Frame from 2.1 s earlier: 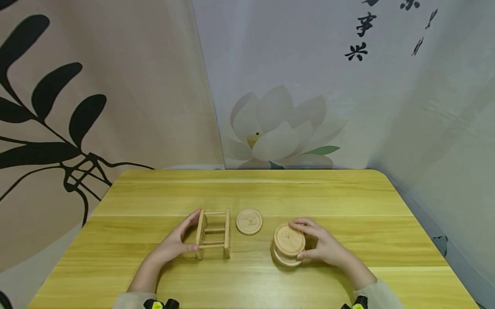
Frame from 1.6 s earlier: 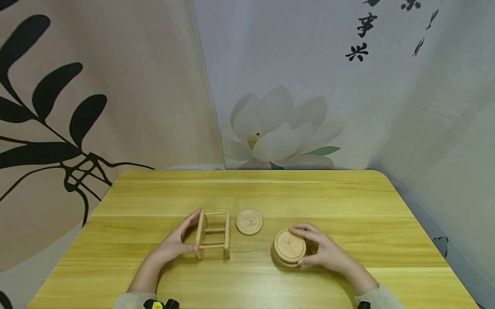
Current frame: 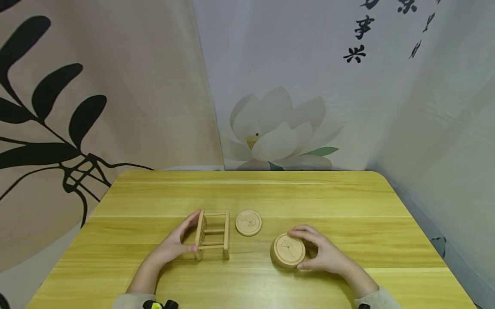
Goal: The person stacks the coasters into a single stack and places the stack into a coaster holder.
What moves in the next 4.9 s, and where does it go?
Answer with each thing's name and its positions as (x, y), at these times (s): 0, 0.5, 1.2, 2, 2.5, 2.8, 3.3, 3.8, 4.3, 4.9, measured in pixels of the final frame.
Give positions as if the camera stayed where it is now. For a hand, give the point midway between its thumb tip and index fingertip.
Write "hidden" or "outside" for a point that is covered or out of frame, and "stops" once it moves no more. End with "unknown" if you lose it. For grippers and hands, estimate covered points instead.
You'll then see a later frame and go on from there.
right hand: (288, 249) (286, 237) (277, 217) (265, 210) (255, 214) (251, 218) (249, 220) (248, 223) (246, 224) (251, 222)

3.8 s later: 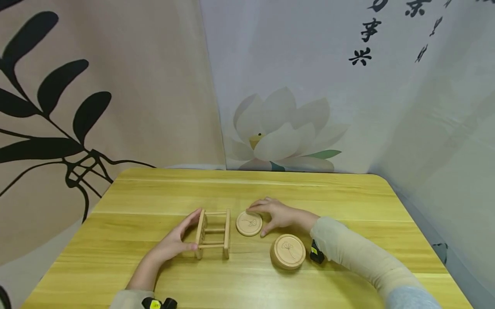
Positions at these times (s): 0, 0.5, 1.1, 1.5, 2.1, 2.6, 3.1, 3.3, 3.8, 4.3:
round wooden coaster: (249, 223) (249, 224) (254, 222) (256, 218) (263, 211) (271, 211) (277, 215) (281, 217) (286, 227) (288, 237)
right hand: (249, 223) (247, 225) (252, 222) (254, 219) (262, 212) (269, 212) (276, 215) (279, 218) (285, 228) (287, 238)

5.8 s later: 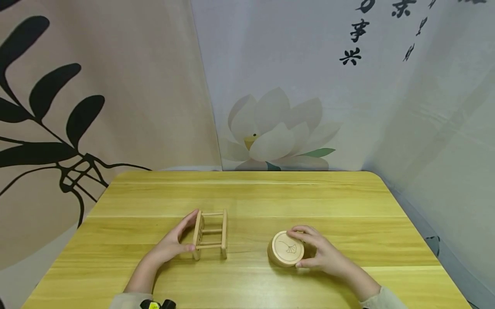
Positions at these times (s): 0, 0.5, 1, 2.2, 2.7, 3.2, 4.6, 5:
right hand: (286, 249) (286, 249) (288, 247) (296, 240) (292, 243) (290, 246) (287, 247) (287, 248)

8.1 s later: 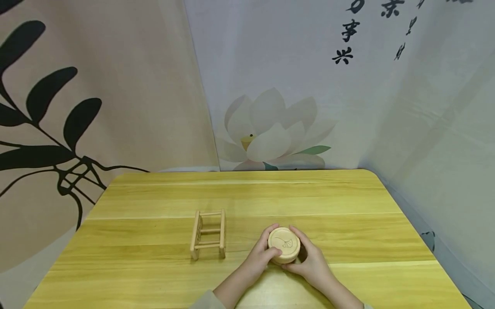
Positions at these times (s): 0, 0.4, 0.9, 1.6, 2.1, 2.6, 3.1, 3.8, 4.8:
right hand: (281, 246) (282, 245) (283, 244) (281, 241) (280, 237) (279, 236) (278, 240) (279, 243) (278, 244)

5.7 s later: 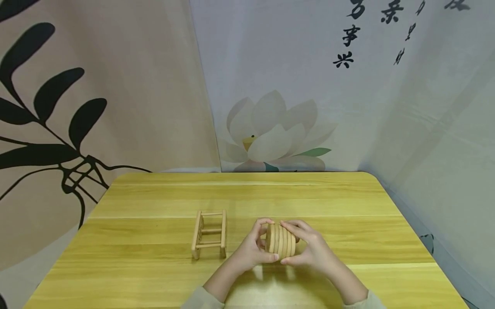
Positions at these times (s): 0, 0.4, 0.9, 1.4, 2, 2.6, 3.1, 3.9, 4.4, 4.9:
stack of wooden coasters: (281, 241) (278, 238) (274, 232) (266, 229) (257, 226) (243, 224) (232, 222) (222, 221) (216, 219) (211, 219)
left hand: (272, 239) (270, 236) (265, 231) (257, 227) (248, 225) (234, 224) (223, 221) (216, 219) (209, 218) (204, 217)
right hand: (275, 241) (273, 238) (268, 233) (261, 228) (251, 226) (237, 224) (227, 222) (218, 219) (212, 217) (207, 217)

